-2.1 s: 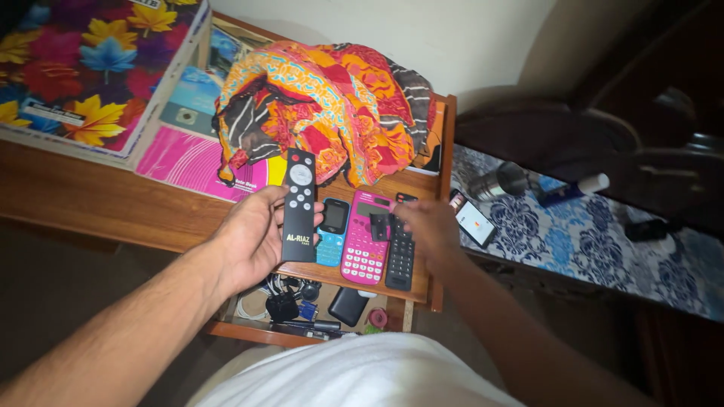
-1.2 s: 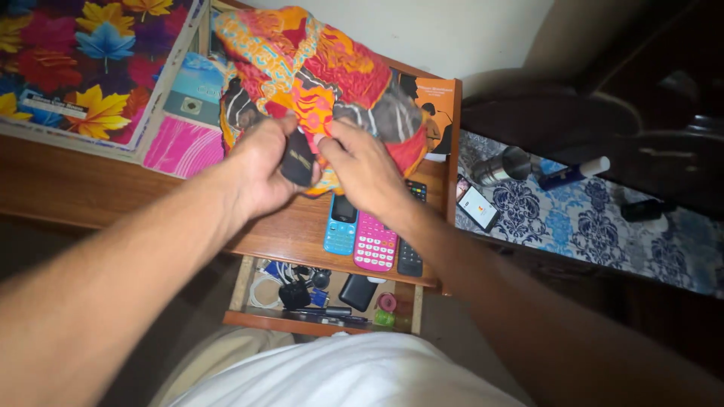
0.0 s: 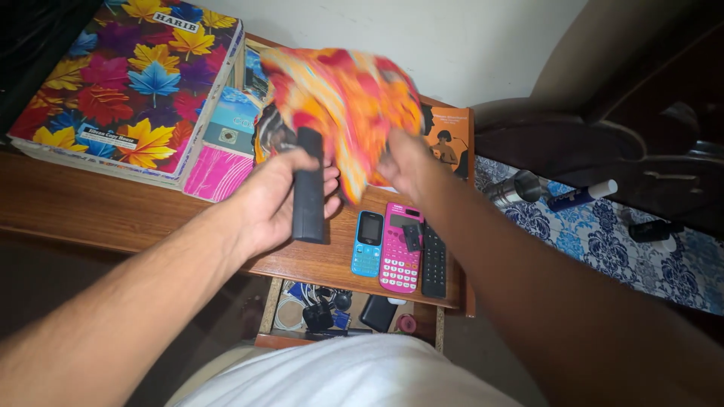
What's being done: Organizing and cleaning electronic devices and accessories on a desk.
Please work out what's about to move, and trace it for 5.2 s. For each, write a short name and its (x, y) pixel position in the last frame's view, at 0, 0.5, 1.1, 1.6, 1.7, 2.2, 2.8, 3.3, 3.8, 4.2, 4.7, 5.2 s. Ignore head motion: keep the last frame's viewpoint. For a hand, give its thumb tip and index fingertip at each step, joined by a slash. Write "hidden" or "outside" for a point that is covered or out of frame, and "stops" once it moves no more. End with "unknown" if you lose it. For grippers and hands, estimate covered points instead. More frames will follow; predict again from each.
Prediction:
black AL-RIAZ remote control: (308, 184) (283, 146) (301, 166) (293, 155) (296, 158) (307, 173) (320, 166) (276, 110) (266, 127) (288, 167) (298, 166) (307, 165)
orange and red patterned cloth: (339, 111) (281, 97) (286, 114) (309, 123) (319, 132) (307, 124) (317, 125) (315, 134) (320, 137) (304, 131) (307, 131) (300, 123)
left hand: (319, 168)/(326, 167) (278, 101)/(301, 113) (289, 131)/(306, 145) (282, 79)/(314, 90) (291, 84)/(326, 92) (316, 121)/(332, 130) (311, 123)/(329, 127) (279, 68)/(299, 77) (258, 54)/(269, 71) (290, 74)/(320, 96) (259, 35)/(293, 61) (297, 93)/(325, 117)
right hand: (384, 125)/(371, 119) (312, 118)/(340, 81) (317, 118)/(326, 104) (322, 144)/(326, 97) (354, 111)/(339, 105) (340, 131)/(349, 103) (343, 122)/(343, 103) (309, 166)/(309, 135) (326, 146)/(330, 119) (320, 130)/(322, 103) (313, 135)/(316, 105) (333, 127)/(332, 105)

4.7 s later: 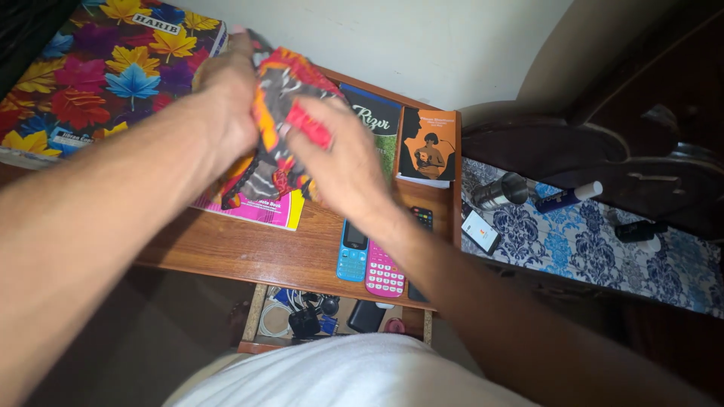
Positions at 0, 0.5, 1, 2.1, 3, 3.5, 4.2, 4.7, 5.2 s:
black AL-RIAZ remote control: (280, 163) (290, 162) (256, 103) (248, 70) (250, 144) (243, 165) (245, 174) (245, 165) (237, 129)
orange and red patterned cloth: (283, 124) (278, 118) (289, 131) (278, 135) (304, 136) (297, 142) (304, 152) (301, 154) (298, 150)
left hand: (237, 28)/(274, 55) (278, 87)/(308, 112) (237, 84)/(265, 100) (216, 15)/(255, 37) (259, 55)/(281, 94) (275, 94)/(282, 120) (296, 119)/(308, 138) (290, 112)/(301, 125) (255, 61)/(266, 80)
right hand: (292, 129)/(295, 99) (315, 122)/(314, 100) (303, 177)/(299, 144) (278, 160)/(275, 126) (331, 127)/(329, 100) (328, 142)/(313, 111) (332, 154)/(319, 113) (334, 154)/(319, 113) (332, 164)/(314, 124)

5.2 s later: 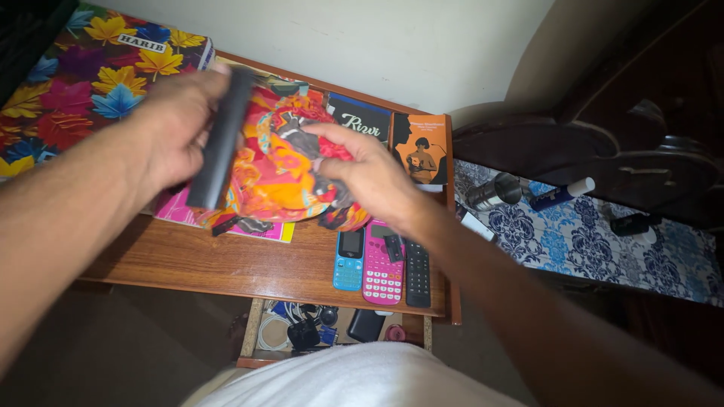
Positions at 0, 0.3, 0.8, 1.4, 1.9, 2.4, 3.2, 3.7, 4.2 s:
black AL-RIAZ remote control: (222, 138) (220, 119) (225, 128) (250, 140) (254, 141) (237, 133) (267, 161) (239, 104) (262, 151)
orange and red patterned cloth: (283, 156) (279, 153) (273, 153) (280, 159) (274, 160) (278, 168) (273, 121) (271, 141) (271, 136)
left hand: (236, 70)/(248, 89) (170, 47)/(210, 73) (176, 99)/(192, 97) (226, 109)/(233, 104) (231, 110)/(240, 109) (210, 98)/(227, 104) (262, 91)/(295, 93) (222, 38)/(260, 59) (260, 69)/(291, 74)
right hand: (317, 168)/(297, 129) (302, 157)/(297, 121) (299, 163)/(303, 109) (281, 174)/(286, 142) (263, 180)/(276, 148) (314, 154)/(302, 134) (264, 107)/(264, 69) (258, 134)/(253, 102) (282, 127)/(277, 103)

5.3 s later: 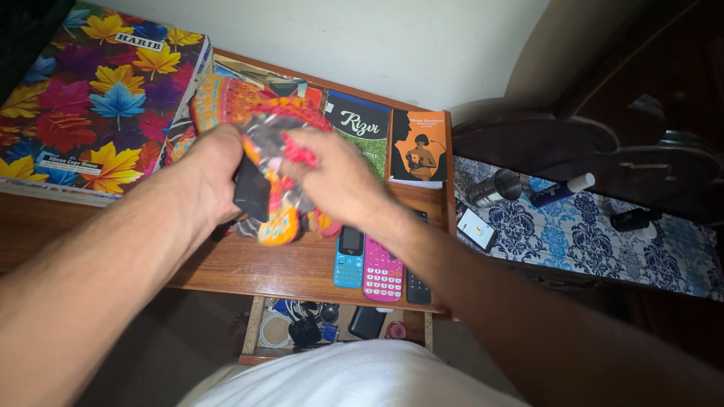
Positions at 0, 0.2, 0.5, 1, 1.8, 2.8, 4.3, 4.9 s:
black AL-RIAZ remote control: (251, 181) (274, 173) (229, 148) (270, 185) (253, 169) (237, 153) (286, 165) (197, 149)
orange and red patterned cloth: (271, 147) (284, 142) (266, 164) (278, 152) (275, 161) (271, 159) (270, 128) (272, 154)
left hand: (238, 121)/(275, 131) (278, 121)/(293, 127) (230, 105)/(260, 114) (276, 130)/(307, 136) (246, 102)/(272, 113) (231, 93)/(259, 101) (275, 106)/(299, 96) (179, 124)/(188, 117)
right hand: (268, 166)/(265, 147) (297, 145)/(293, 130) (262, 181)/(259, 154) (280, 149)/(282, 128) (270, 162)/(267, 135) (241, 198)/(257, 136) (298, 127)/(291, 99) (315, 160)/(312, 133)

